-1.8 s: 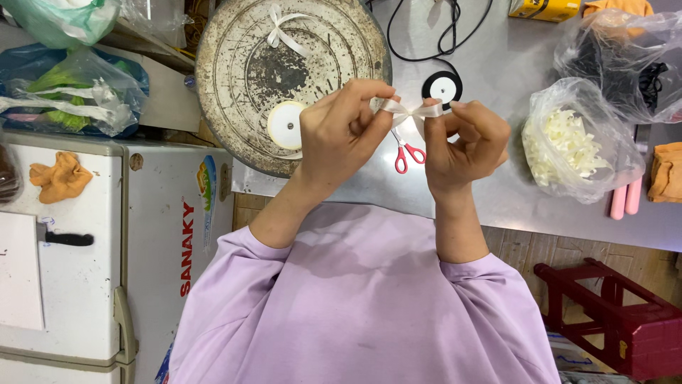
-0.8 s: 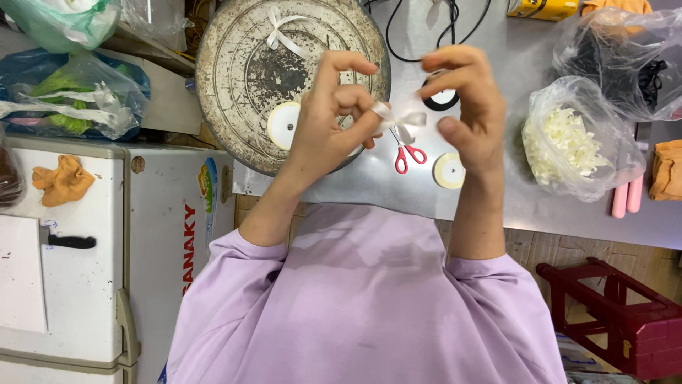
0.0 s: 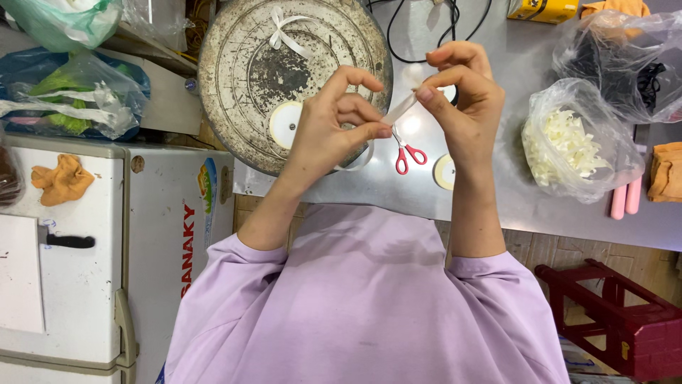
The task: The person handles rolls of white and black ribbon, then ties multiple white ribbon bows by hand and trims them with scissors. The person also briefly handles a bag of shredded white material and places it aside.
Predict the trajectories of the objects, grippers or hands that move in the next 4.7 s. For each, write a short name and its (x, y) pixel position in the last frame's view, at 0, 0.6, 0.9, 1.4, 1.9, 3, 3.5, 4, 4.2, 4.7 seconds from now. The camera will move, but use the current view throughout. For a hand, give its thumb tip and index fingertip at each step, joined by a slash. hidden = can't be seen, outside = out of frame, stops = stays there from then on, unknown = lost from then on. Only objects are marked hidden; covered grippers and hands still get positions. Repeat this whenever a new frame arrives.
white ribbon bow: (423, 85) (355, 61) (340, 54) (332, 54) (342, 76) (329, 63) (305, 60) stops
red-handled scissors: (404, 150) (403, 151) (406, 149) (433, 134) (370, 148) (371, 137) (416, 123) (420, 155) stops
white ribbon roll: (289, 126) (289, 126) (289, 126) (289, 126) (289, 126) (289, 126) (289, 126) (289, 126) (289, 126) (316, 147)
white ribbon strand: (362, 160) (331, 162) (344, 136) (331, 158) (338, 178) (341, 163) (297, 112) (357, 155) (413, 123) (438, 132)
left hand: (387, 129)/(376, 91) (348, 110)/(347, 97) (346, 106)/(344, 83) (349, 108)/(344, 77) (349, 135)/(351, 92) (339, 123)/(341, 81) (294, 94)/(277, 77) (378, 125)/(363, 97) (409, 133)/(398, 104) (333, 145)/(317, 136)
right hand: (417, 91)/(421, 86) (394, 173)/(413, 154) (402, 162)/(419, 144) (426, 152)/(434, 131) (379, 183)/(370, 148) (371, 159)/(368, 141) (413, 150)/(430, 122) (390, 156)/(394, 133) (399, 135)/(406, 129) (455, 124)/(460, 125)

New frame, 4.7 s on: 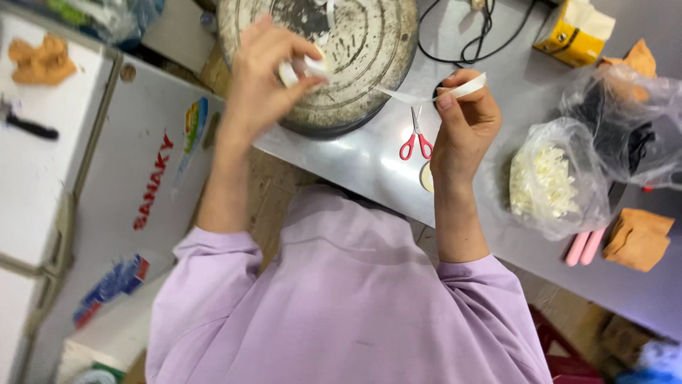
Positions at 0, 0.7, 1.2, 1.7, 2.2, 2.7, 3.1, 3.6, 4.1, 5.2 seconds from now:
white ribbon roll: (304, 67) (275, 68) (268, 49) (274, 49) stops
white ribbon strand: (426, 99) (433, 176) (364, 185) (317, 112) (345, 100) (366, 94) (369, 66) (375, 77) (380, 75) (360, 85)
left hand: (323, 80)/(311, 65) (280, 63)/(280, 54) (271, 87)/(291, 72) (264, 88)/(256, 96) (326, 81)/(320, 92) (331, 88)/(333, 97) (350, 64)/(364, 54) (355, 87)/(371, 63) (362, 86)/(379, 63) (348, 65)/(361, 46)
right hand: (445, 95)/(449, 99) (521, 256)/(524, 252) (384, 194)/(386, 199) (375, 131)/(391, 125) (365, 113)/(358, 118) (448, 105)/(427, 91) (387, 89)/(394, 79) (392, 72)/(383, 76) (392, 67)/(383, 67) (390, 83)/(376, 82)

